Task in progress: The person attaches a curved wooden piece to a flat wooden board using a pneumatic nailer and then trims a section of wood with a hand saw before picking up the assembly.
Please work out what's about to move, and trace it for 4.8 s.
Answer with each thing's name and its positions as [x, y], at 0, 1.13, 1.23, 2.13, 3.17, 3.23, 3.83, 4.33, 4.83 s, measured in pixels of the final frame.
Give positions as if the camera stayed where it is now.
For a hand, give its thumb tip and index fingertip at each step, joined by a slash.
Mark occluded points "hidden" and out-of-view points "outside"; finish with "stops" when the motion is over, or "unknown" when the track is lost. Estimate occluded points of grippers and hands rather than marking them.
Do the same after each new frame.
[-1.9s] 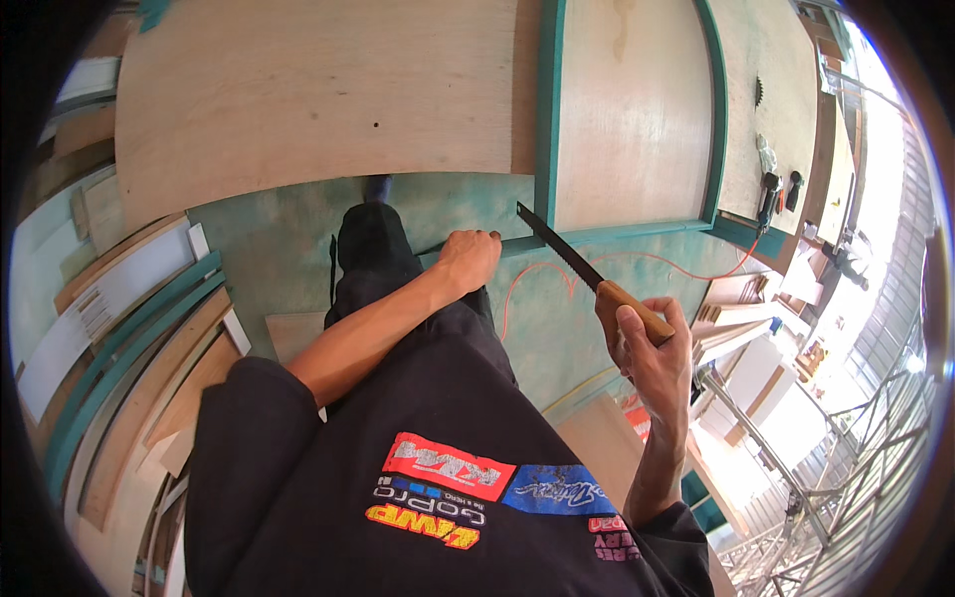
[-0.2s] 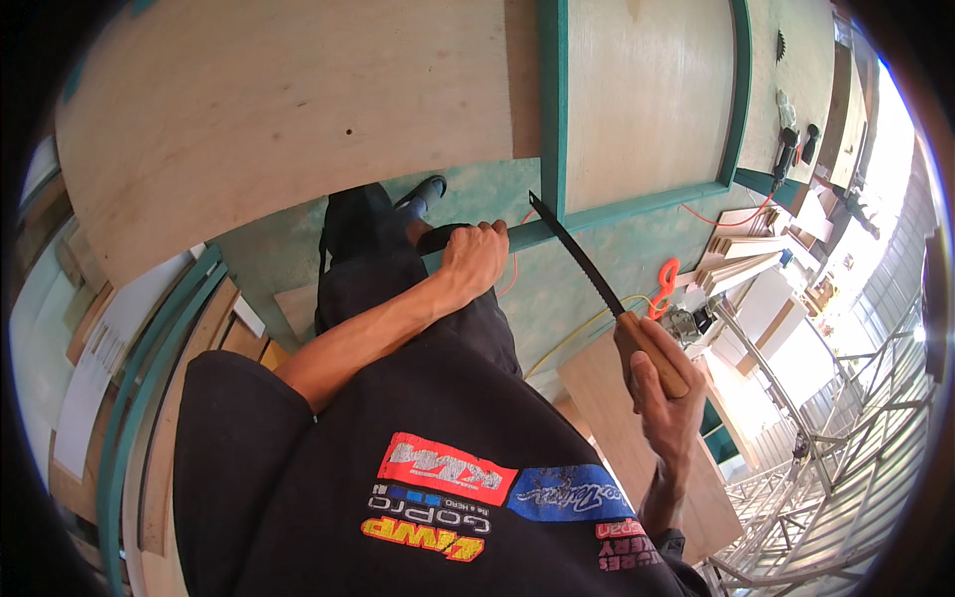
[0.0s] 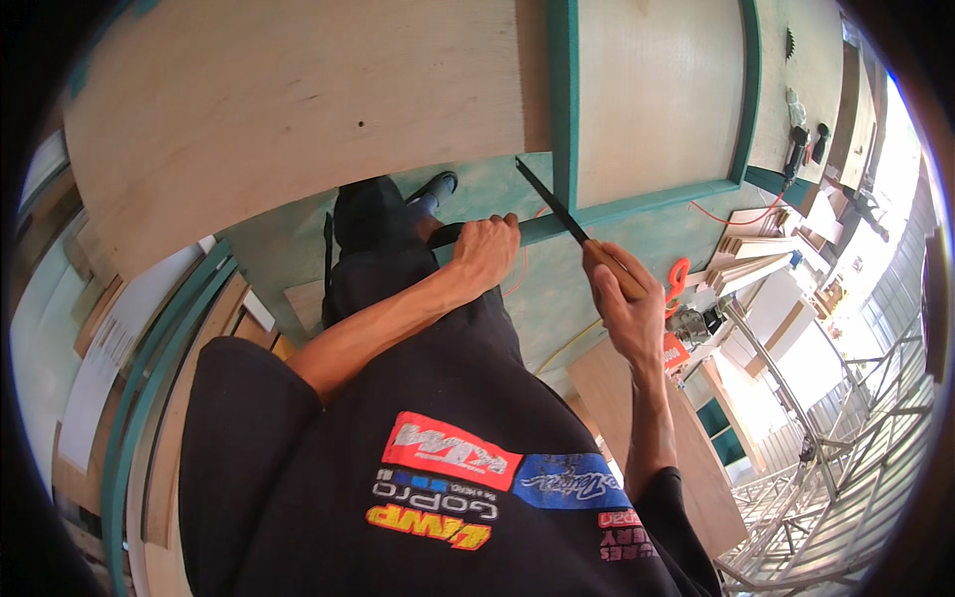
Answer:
hand saw with wooden handle: [579, 236] [585, 249] [574, 229] [586, 246] [612, 281] [598, 264] [581, 236] [584, 237] [610, 264]
right hand: [606, 280]/[608, 257] [609, 284]/[613, 261] [601, 271]/[601, 252] [612, 281]/[614, 259] [636, 324]/[640, 295] [620, 304]/[625, 276] [606, 273]/[606, 251] [610, 274]/[606, 254] [642, 308]/[642, 281]

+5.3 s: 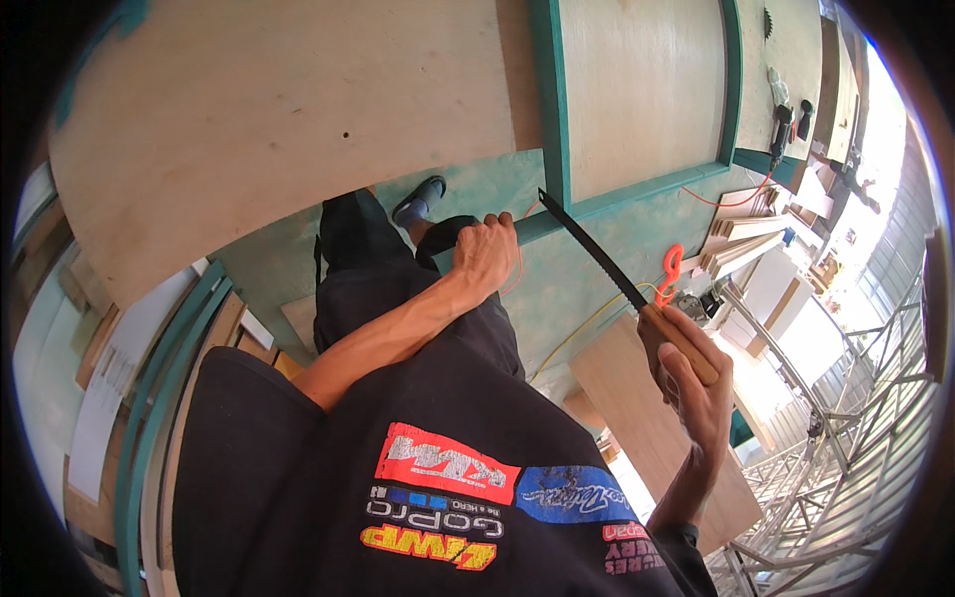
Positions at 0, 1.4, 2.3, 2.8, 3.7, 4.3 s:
hand saw with wooden handle: [631, 293] [628, 309] [636, 337] [622, 326] [588, 276] hidden
short teal wood strip: [494, 240] [493, 236] [495, 236] [493, 236] [478, 198] [421, 189]
left hand: [502, 238]/[497, 228] [499, 240]/[497, 227] [500, 239]/[500, 223] [498, 238]/[496, 224] [473, 207]/[469, 193] [449, 181]/[434, 187]
right hand: [665, 342]/[662, 309] [655, 360]/[655, 330] [654, 386]/[664, 353] [634, 377]/[643, 346] [589, 304]/[593, 284] [504, 334]/[504, 325]

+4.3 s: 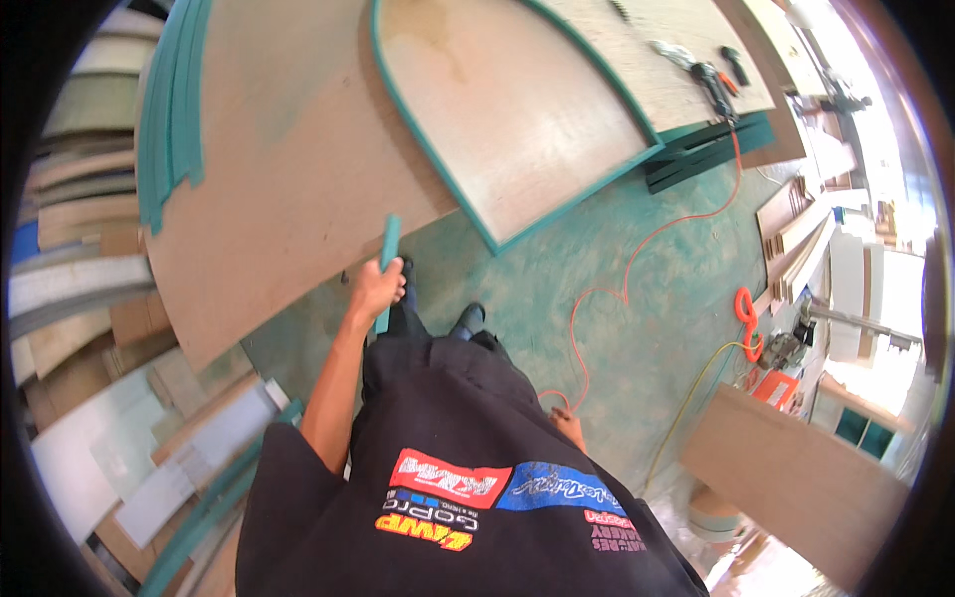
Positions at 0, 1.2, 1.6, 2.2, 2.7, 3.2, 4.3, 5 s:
hand saw with wooden handle: hidden hidden hidden [701, 78] [661, 65] stops
arched plywood panel with teal rim: [507, 104] [507, 104] [507, 104] [507, 104] [507, 104] [500, 88] [659, 13] [679, 13]
short teal wood strip: [386, 272] [606, 249] hidden hidden hidden hidden hidden hidden
left hand: [401, 259]/[399, 270] [619, 242]/[615, 252] [634, 210]/[618, 211] [542, 224]/[543, 231] [443, 268]/[441, 271] [447, 243]/[444, 250] [807, 100]/[751, 22] [804, 59]/[783, 4]
right hand: [550, 417]/[552, 410] [533, 434]/[532, 434] [605, 394]/[603, 401] [709, 138]/[705, 116] [663, 97]/[659, 92] [621, 126]/[621, 118] [718, 118]/[705, 110] [763, 99]/[755, 76]

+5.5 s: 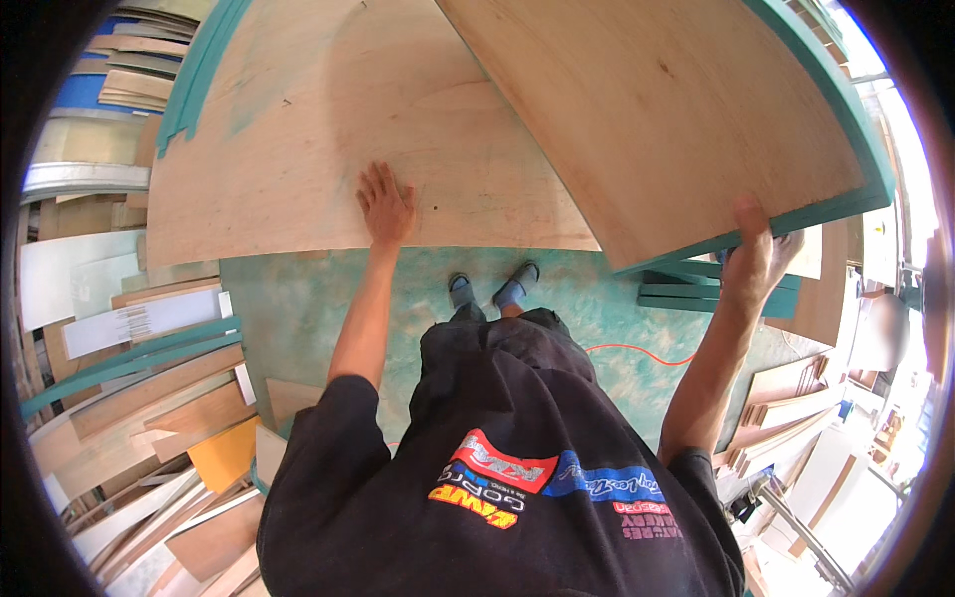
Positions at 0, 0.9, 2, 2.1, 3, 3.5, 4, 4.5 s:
arched plywood panel with teal rim: [664, 119] [629, 118] [426, 151] [440, 142] [472, 123] [398, 180] [426, 182] [584, 215]
left hand: [410, 184]/[379, 165] [468, 264]/[459, 272] outside outside outside [318, 302]/[284, 160] [251, 408]/[209, 319] [395, 320]/[379, 303]
right hand: [743, 192]/[762, 170] [660, 147]/[673, 133] [389, 357]/[420, 286] [398, 344]/[429, 272] [560, 232]/[535, 231] [527, 128]/[536, 142] [601, 111]/[585, 137] [710, 306]/[710, 301]

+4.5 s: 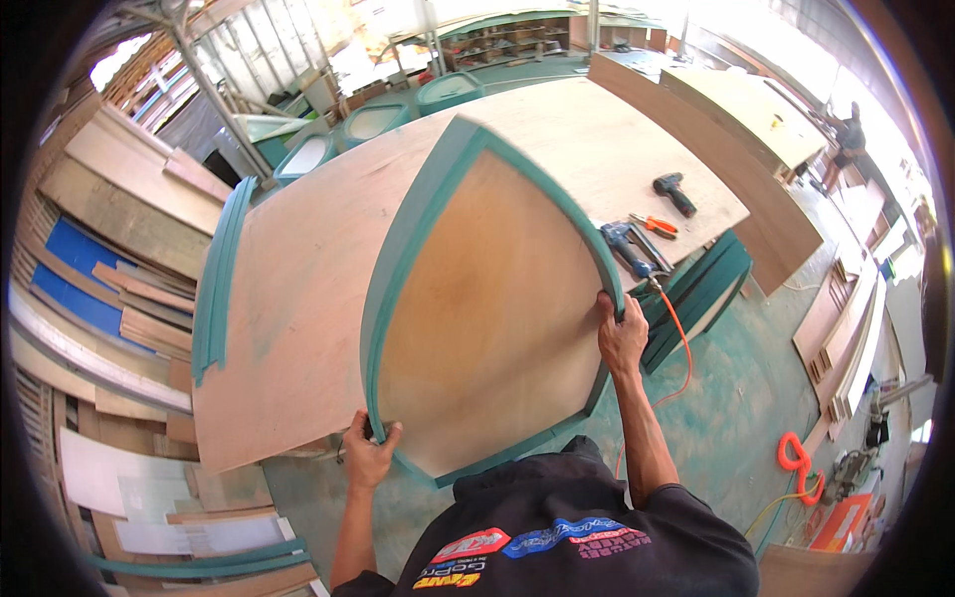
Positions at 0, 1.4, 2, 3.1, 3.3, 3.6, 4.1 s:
arched plywood panel with teal rim: [485, 306] [775, 527] [810, 466] [818, 358] [801, 338] [771, 321] [758, 314]
left hand: [399, 424]/[386, 417] [742, 487]/[749, 468] [811, 404]/[819, 393] [791, 340]/[795, 325] [778, 337]/[780, 317] [750, 318]/[747, 299] [733, 308]/[725, 287]
right hand: [603, 296]/[612, 297] [793, 585]/[806, 585] [826, 517]/[837, 514] [794, 394]/[801, 392] [797, 419]/[795, 421] [802, 456]/[799, 462] [802, 412]/[798, 416]

